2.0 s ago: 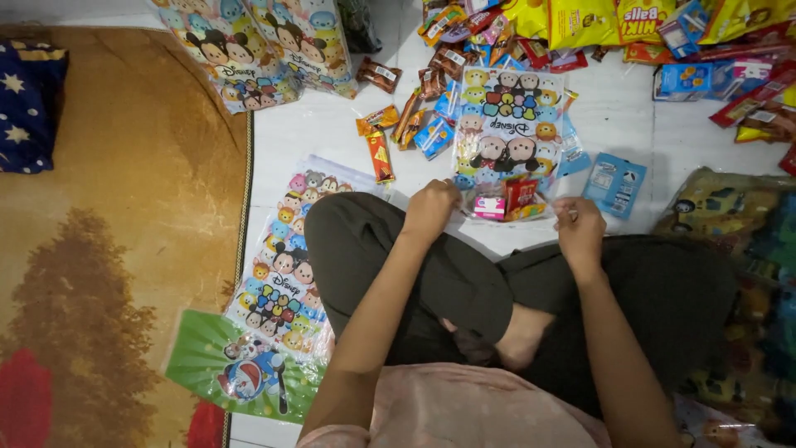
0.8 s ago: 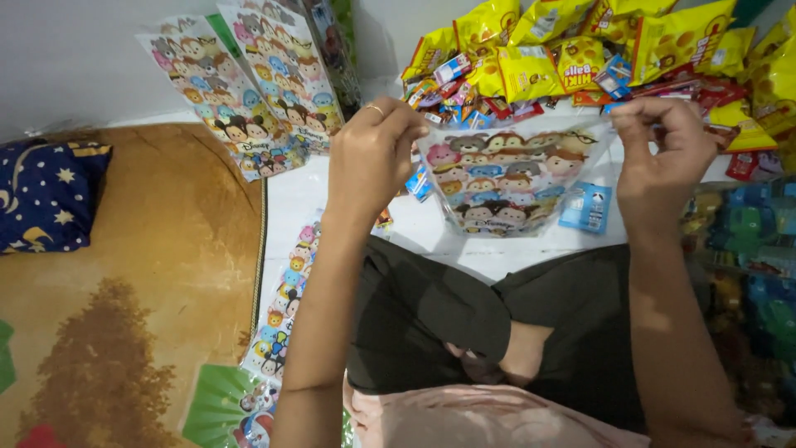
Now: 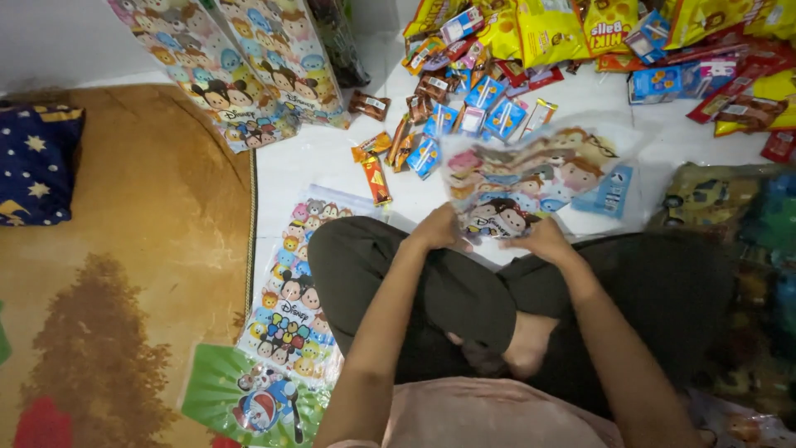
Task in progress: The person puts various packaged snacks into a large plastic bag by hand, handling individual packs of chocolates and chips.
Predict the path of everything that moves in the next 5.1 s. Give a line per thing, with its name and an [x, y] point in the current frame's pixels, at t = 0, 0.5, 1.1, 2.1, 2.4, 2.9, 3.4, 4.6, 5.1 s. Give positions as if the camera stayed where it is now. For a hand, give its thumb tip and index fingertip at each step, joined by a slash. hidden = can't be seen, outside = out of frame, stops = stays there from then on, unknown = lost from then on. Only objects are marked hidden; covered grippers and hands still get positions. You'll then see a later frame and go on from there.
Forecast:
Disney Tsum Tsum plastic bag: [529, 184] [549, 125] [497, 98] [516, 100] [526, 95] [527, 103] [528, 119] [491, 223] [486, 211]
left hand: [479, 252]/[474, 204] [475, 189]/[469, 182] [463, 188]/[462, 179] [465, 203]/[458, 182] [473, 201]/[464, 172] [472, 210]/[460, 177] [483, 213]/[469, 189] [437, 193]/[438, 185] [431, 174]/[421, 148]
right hand: [498, 246]/[513, 226] [507, 204]/[534, 191] [493, 182]/[507, 182] [498, 204]/[527, 183] [509, 211]/[519, 175] [474, 212]/[504, 187] [518, 210]/[536, 194] [548, 215]/[542, 195] [550, 182]/[573, 172]

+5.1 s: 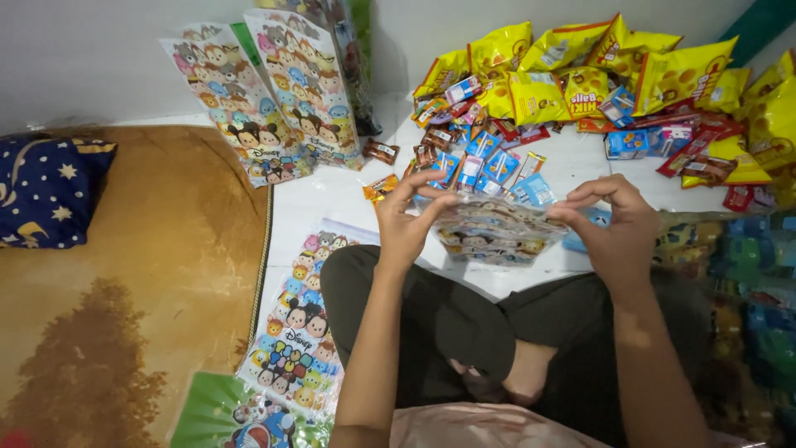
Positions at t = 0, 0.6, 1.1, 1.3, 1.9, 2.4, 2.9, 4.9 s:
Disney Tsum Tsum plastic bag: [498, 229] [498, 229] [496, 225] [496, 227] [497, 227] [499, 228] [506, 231] [488, 215]
yellow chips bag: [537, 97] [537, 97] [537, 97] [537, 97] [537, 97] [537, 97] [537, 97] [573, 95]
left hand: [452, 195]/[444, 174] [439, 194]/[465, 194] [454, 199]/[449, 198] [459, 195]/[452, 198] [466, 204]/[479, 187] [453, 191]/[496, 185] [476, 234]/[470, 242] [437, 208]/[457, 174]
right hand: [551, 206]/[569, 198] [567, 214]/[512, 204] [540, 228]/[507, 199] [546, 228]/[520, 210] [549, 225]/[519, 200] [547, 225]/[516, 201] [521, 226]/[514, 211] [592, 145]/[623, 94]

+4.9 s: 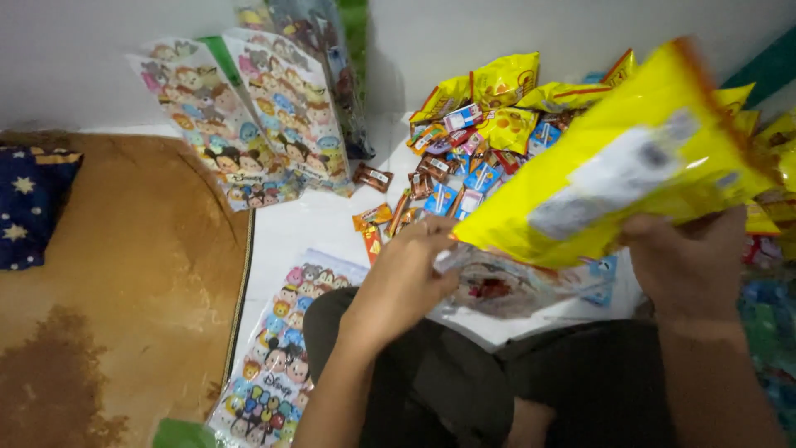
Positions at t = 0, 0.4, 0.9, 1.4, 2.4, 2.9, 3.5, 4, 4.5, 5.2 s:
Disney Tsum Tsum plastic bag: [504, 281] [494, 303] [499, 288] [507, 307] [249, 198] [229, 175] [221, 165] stops
Disney Tsum Tsum plastic bag: [280, 355] [280, 355] [280, 355] [280, 355] [280, 355] [280, 355] [269, 366] [254, 351] [465, 229] [514, 269]
yellow chips bag: [616, 168] [543, 263] hidden hidden hidden hidden hidden hidden hidden hidden
left hand: [448, 274]/[471, 235] [439, 271]/[468, 228] [447, 265]/[464, 227] [482, 249]/[509, 245] [179, 152]/[185, 147] [186, 136]/[169, 78] [282, 294]/[280, 284] [272, 277]/[273, 272] [457, 230]/[474, 245] [454, 300]/[459, 293]
right hand: [625, 213]/[663, 160] [559, 269]/[590, 235] [567, 294]/[583, 266] [579, 279]/[603, 256] [546, 317]/[549, 300] [549, 318]/[555, 306] [556, 317]/[562, 303] [547, 318]/[552, 303] [541, 299]/[532, 291] [538, 267]/[533, 275]

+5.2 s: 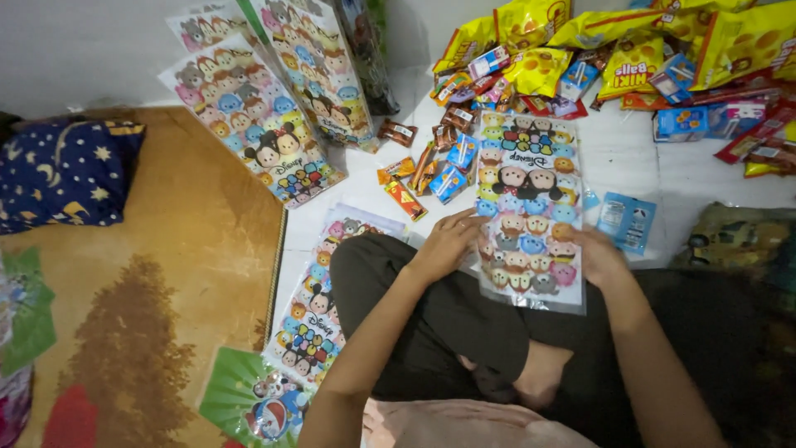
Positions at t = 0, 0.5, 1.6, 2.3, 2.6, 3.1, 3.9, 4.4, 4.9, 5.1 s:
Disney Tsum Tsum plastic bag: [529, 209] [507, 182] [502, 186] [517, 160] [519, 157] [511, 164] [501, 180] [511, 169] [515, 163] [515, 164]
blue snack box: [680, 123] [680, 123] [680, 123] [680, 123] [692, 118] [616, 163] [506, 245] [515, 242] stops
left hand: [476, 248]/[480, 241] [472, 240]/[466, 233] [476, 251]/[487, 240] [473, 236]/[490, 221] [475, 234]/[495, 209] [474, 237]/[493, 216] [473, 252]/[490, 228] [476, 246]/[494, 225] [480, 237]/[503, 211] [478, 237]/[504, 213]
right hand: [563, 215]/[559, 225] [575, 241]/[587, 222] [536, 245]/[547, 238] [649, 160]/[651, 130] [663, 135]/[662, 113] [628, 161]/[633, 156] [524, 259]/[528, 236] [613, 184]/[625, 167] [673, 148]/[673, 134] [676, 151]/[674, 140]

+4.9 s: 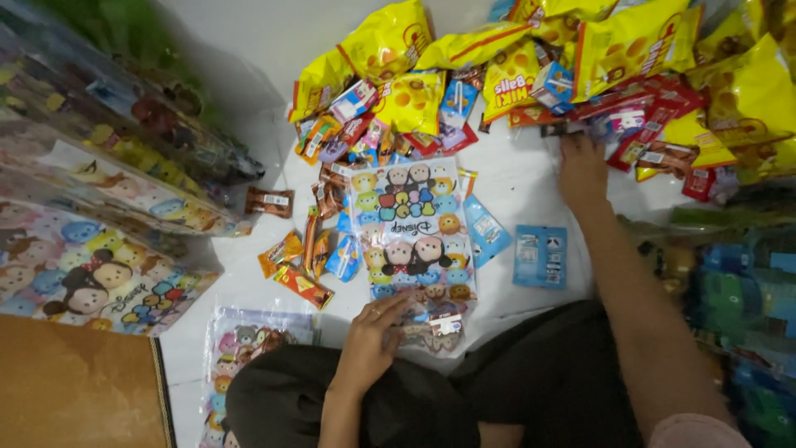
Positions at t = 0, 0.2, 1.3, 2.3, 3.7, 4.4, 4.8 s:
Disney Tsum Tsum plastic bag: [413, 249] [414, 251] [409, 251] [411, 251] [401, 258] [390, 267] [393, 268]
small pink snack packet: [577, 129] [576, 136] [404, 339] hidden hidden hidden hidden
red snack packet: [639, 139] [639, 139] [639, 139] [640, 144] [502, 200] [452, 291] [412, 326]
brown chocolate packet: [667, 157] [667, 157] [667, 157] [665, 156] [502, 246] stops
yellow chips bag: [690, 143] [690, 143] [690, 143] [690, 143] [510, 171] [517, 193] [517, 193]
pink and white milk carton: [623, 122] [623, 122] [623, 122] [623, 122] [475, 190] [470, 204] [470, 204]
left hand: [397, 330]/[415, 295] [396, 330]/[416, 297] [392, 334]/[403, 303] [393, 332]/[408, 301] [404, 337]/[412, 308] [392, 338]/[404, 309] [395, 339]/[405, 309]
right hand: [566, 155]/[563, 139] [570, 156]/[566, 145] [420, 329]/[408, 317] [630, 155]/[664, 141] [494, 208]/[520, 171] [462, 287]/[478, 281] [446, 295]/[457, 289]

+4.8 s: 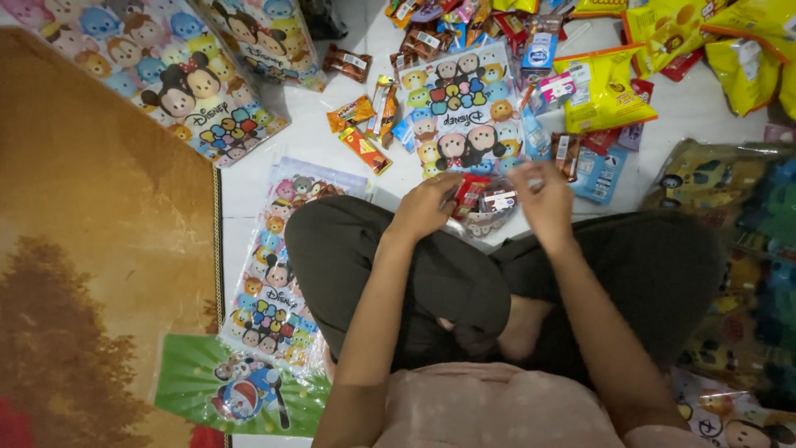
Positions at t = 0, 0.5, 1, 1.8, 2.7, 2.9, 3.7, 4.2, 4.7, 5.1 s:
brown chocolate packet: [563, 156] [558, 158] [477, 214] [468, 207] stops
left hand: [452, 204]/[467, 178] [453, 204]/[466, 177] [453, 202]/[465, 177] [451, 204]/[468, 177] [454, 197]/[466, 174] [454, 196]/[465, 174] [454, 194]/[465, 168] [397, 161]/[373, 146] [379, 167]/[370, 155] [387, 174]/[380, 158]
right hand: [509, 173]/[519, 171] [553, 171]/[554, 153] [487, 222]/[471, 206] [589, 152]/[587, 134] [558, 163]/[556, 147] [557, 163]/[555, 149] [552, 164]/[551, 152] [553, 164]/[552, 155] [560, 173]/[558, 161] [560, 183]/[559, 169]

